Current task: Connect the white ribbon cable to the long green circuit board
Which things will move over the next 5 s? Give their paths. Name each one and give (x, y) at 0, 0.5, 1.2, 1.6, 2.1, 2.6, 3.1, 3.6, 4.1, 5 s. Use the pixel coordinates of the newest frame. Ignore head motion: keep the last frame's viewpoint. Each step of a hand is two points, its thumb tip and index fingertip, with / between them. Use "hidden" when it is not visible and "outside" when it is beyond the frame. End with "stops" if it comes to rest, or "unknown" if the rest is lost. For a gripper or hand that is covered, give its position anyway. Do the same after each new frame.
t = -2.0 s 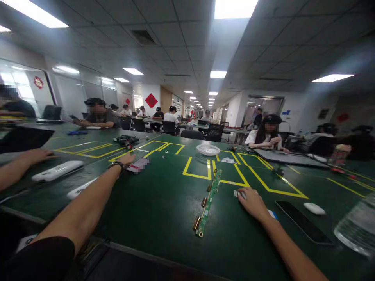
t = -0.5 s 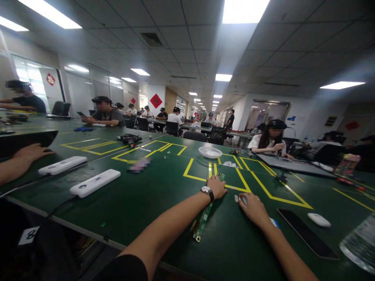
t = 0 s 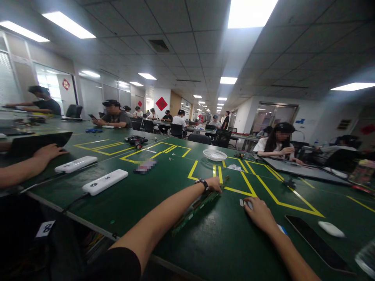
long green circuit board: (200, 205) (198, 210) (192, 214) (188, 219) (187, 219) (188, 219) (187, 219) (188, 219) (196, 216) (226, 188)
white ribbon cable: (265, 219) (251, 215) (219, 208) (213, 212) (215, 212) (215, 211) (215, 211) (214, 211) (225, 209) (245, 206)
left hand: (221, 194)/(222, 186) (203, 180)/(204, 182) (202, 183)/(203, 185) (204, 184)/(204, 185) (203, 185)/(204, 186) (203, 185)/(204, 186) (204, 186)/(204, 187) (204, 187)/(204, 186) (201, 181)/(205, 181) (194, 176)/(196, 175)
right hand: (245, 203)/(243, 201) (246, 204)/(246, 201) (207, 189)/(208, 191) (204, 191)/(205, 195) (205, 191)/(206, 196) (205, 191)/(206, 196) (204, 192)/(207, 198) (202, 192)/(205, 198) (210, 191)/(211, 196) (248, 194)/(249, 194)

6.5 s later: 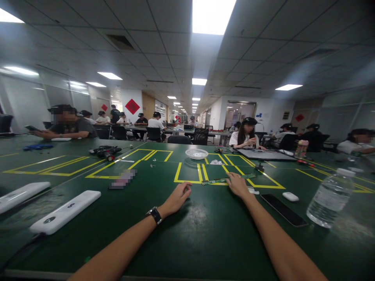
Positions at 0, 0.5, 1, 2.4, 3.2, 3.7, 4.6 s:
long green circuit board: (224, 180) (225, 179) (226, 179) (181, 186) (176, 206) (177, 211) (175, 212)
white ribbon cable: (252, 190) (252, 190) (252, 190) (252, 190) (252, 190) (237, 190) (210, 188)
left hand: (190, 190)/(192, 186) (192, 195)/(195, 191) (188, 190)/(191, 186) (175, 177)/(176, 180) (175, 176)/(175, 180) (180, 178)/(179, 182) (183, 181)/(183, 187)
right hand: (227, 179)/(226, 173) (220, 181)/(221, 176) (219, 183)/(218, 182) (191, 200)/(185, 187) (233, 184)/(233, 183) (205, 187)/(202, 186) (212, 185)/(215, 184)

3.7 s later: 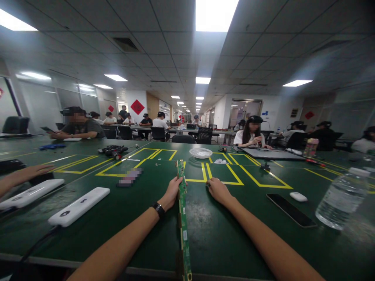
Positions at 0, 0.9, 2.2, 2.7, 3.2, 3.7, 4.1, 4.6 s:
white ribbon cable: (243, 189) (215, 187) (212, 198) (205, 203) (205, 204) (205, 203) (207, 205) (209, 205)
left hand: (185, 177)/(184, 181) (188, 179)/(188, 185) (191, 181)/(191, 185) (192, 181)/(193, 185) stops
right hand: (210, 186)/(207, 185) (217, 184)/(220, 183) (205, 185)/(205, 182) (195, 186)/(196, 189) (194, 187)/(195, 190) (194, 187)/(195, 190) (194, 188)/(197, 193) (194, 189)/(197, 193)

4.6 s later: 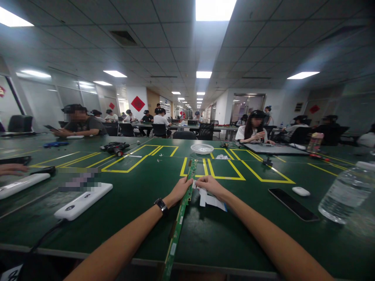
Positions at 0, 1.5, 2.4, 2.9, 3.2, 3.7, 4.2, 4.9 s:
long green circuit board: (183, 205) (224, 173) (223, 173) (224, 175) (226, 176) (226, 164) stops
white ribbon cable: (210, 199) (235, 186) (238, 189) stops
left hand: (194, 179)/(196, 183) (187, 175)/(187, 171) (193, 181)/(194, 177) (194, 183)/(196, 181) (195, 184)/(197, 182) (196, 184)/(197, 182) (195, 185)/(197, 183) (197, 189)/(200, 188)
right hand: (195, 184)/(199, 188) (239, 177)/(242, 179) (232, 177)/(233, 171) (236, 177)/(237, 178) (239, 177)/(240, 176) (240, 179)/(239, 170) (241, 177)/(239, 174) (215, 180)/(213, 178)

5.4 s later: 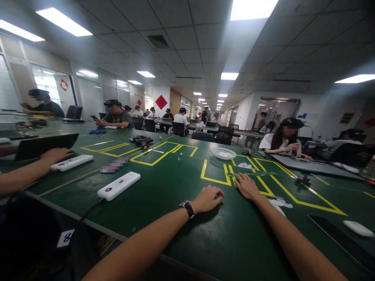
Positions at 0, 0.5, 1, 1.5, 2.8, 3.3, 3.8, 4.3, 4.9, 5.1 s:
long green circuit board: (249, 175) (249, 175) (249, 178) (227, 182) (209, 193) (202, 194) (204, 202) (199, 204) (202, 208) (202, 208)
white ribbon cable: (278, 205) (278, 205) (278, 205) (278, 205) (278, 205) (278, 205) (286, 214) (297, 219) (260, 220) (254, 223)
left hand: (222, 199)/(224, 198) (222, 197)/(224, 197) (220, 192)/(223, 190) (208, 177)/(212, 180) (212, 180)/(213, 180) (209, 174)/(209, 180) (210, 174)/(209, 180) (213, 176)/(210, 183) (222, 185)/(219, 190) (222, 186)/(219, 190)
right hand: (236, 181)/(235, 174) (231, 179)/(230, 177) (231, 188)/(230, 184) (219, 195)/(213, 190) (257, 192)/(255, 192) unknown

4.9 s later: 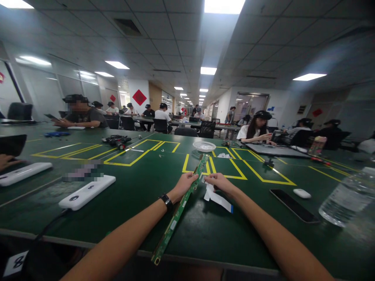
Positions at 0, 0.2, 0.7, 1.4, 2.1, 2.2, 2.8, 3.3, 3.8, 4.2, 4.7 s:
long green circuit board: (185, 199) (185, 199) (185, 199) (185, 200) (184, 201) (185, 201) (185, 202) (187, 200) (217, 178) (226, 176) (229, 175)
white ribbon cable: (216, 197) (212, 201) (217, 199) (218, 201) (219, 201) (219, 200) (218, 198) (217, 195) (240, 187) (246, 187) (246, 187)
left hand: (200, 175)/(198, 179) (200, 175)/(198, 180) (200, 177)/(199, 181) (201, 177)/(199, 181) (202, 178)/(200, 183) (202, 179)/(199, 184) (201, 178)/(202, 181) (202, 178)/(202, 181) (192, 171)/(192, 175) (194, 175)/(195, 177) (198, 182)/(201, 182)
right hand: (204, 179)/(207, 184) (202, 180)/(203, 185) (206, 178)/(207, 182) (205, 179)/(206, 183) (205, 179)/(207, 184) (205, 180)/(207, 185) (204, 178)/(206, 183) (205, 177)/(206, 182) (236, 172)/(235, 176) (246, 176)/(248, 172) (247, 178)/(248, 177)

